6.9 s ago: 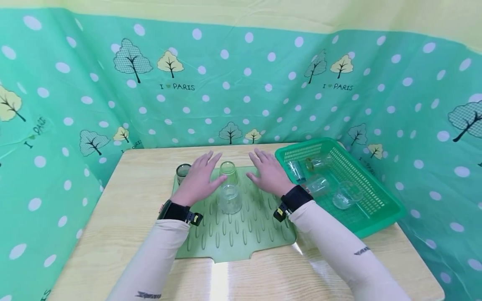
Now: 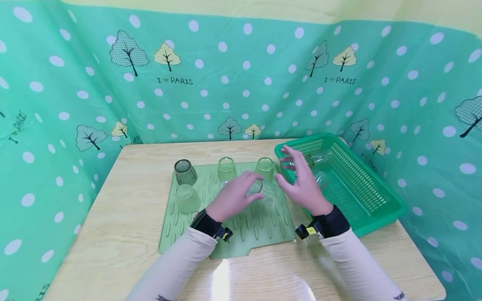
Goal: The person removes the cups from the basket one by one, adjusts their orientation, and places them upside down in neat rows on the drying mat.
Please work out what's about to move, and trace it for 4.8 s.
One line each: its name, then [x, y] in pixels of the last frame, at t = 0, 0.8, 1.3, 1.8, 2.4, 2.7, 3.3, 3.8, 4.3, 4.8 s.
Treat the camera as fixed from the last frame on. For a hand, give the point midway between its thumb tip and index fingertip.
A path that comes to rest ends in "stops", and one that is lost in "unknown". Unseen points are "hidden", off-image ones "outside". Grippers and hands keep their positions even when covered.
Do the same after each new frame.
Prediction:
clear colorless cup: [255, 189] [263, 192] [266, 191] stops
left hand: [262, 189] [267, 191] [268, 186] [274, 188] [272, 191] [272, 191] [227, 160] [201, 156] unknown
right hand: [278, 161] [273, 163] [268, 164] [260, 166] [261, 166] [260, 164] [253, 152] [249, 150] [250, 152] [254, 153]

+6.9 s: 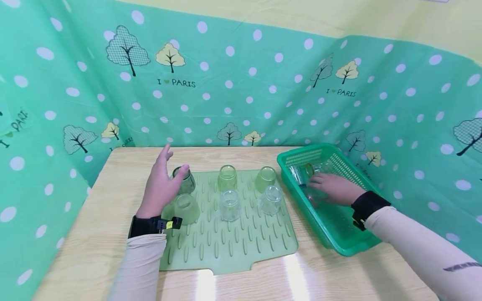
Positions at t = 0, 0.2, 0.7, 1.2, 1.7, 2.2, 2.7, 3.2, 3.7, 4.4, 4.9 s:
pink-tinted clear cup: [316, 195] [317, 194] [314, 192] [317, 194] [318, 196] [318, 196] [319, 199] [328, 186] [285, 205] [252, 221] [222, 223]
left hand: [172, 155] [173, 155] [181, 160] [179, 159] [179, 159] [182, 159] [195, 162] [229, 188] [268, 208] [262, 219] [233, 226]
right hand: [313, 194] [313, 197] [312, 197] [311, 198] [312, 200] [313, 198] [312, 204] [323, 186] [287, 208] [252, 222] [261, 244]

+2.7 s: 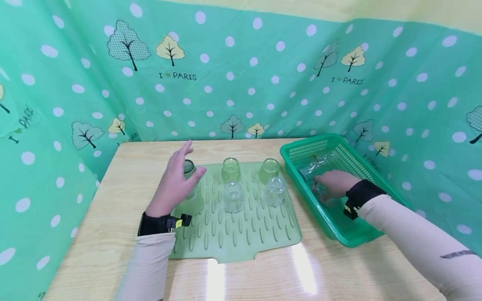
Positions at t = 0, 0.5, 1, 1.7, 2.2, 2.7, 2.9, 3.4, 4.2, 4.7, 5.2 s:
pink-tinted clear cup: [323, 191] [331, 178] [285, 196] [251, 212] [222, 214] [204, 228] [203, 228] [205, 225] [195, 228] [192, 230] [192, 230]
left hand: [196, 155] [228, 180] [266, 199] [262, 211] [233, 218] [209, 230] [209, 230] [208, 228] [203, 226] [214, 199] [212, 151]
right hand: [316, 196] [326, 178] [287, 200] [252, 214] [263, 236] [265, 232] [265, 232] [265, 231] [258, 225] [250, 198] [245, 150]

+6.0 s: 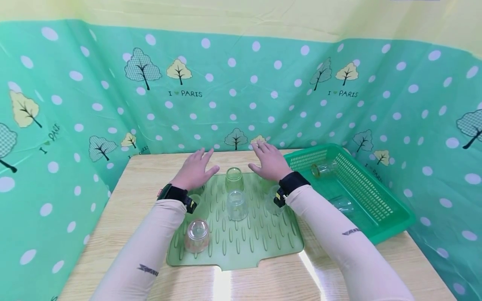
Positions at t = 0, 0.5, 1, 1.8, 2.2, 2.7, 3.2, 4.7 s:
blue-tinted clear cup: [340, 206] [340, 206] [340, 206] [340, 206] [340, 206] [340, 206] [340, 206] [330, 202]
left hand: [211, 158] [214, 157] [216, 159] [214, 161] [211, 159] [195, 156] [159, 167] [160, 179]

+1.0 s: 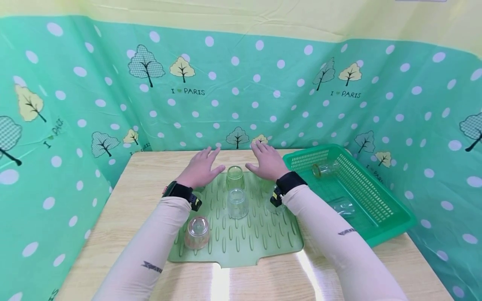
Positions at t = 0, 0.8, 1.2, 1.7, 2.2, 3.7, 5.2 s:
blue-tinted clear cup: [341, 207] [341, 207] [341, 207] [341, 207] [341, 207] [330, 202] [313, 176]
left hand: [218, 157] [216, 159] [213, 157] [197, 153] [162, 165] [162, 176] [186, 167]
right hand: [247, 155] [248, 155] [248, 155] [259, 157] [328, 180] [324, 205] [315, 179]

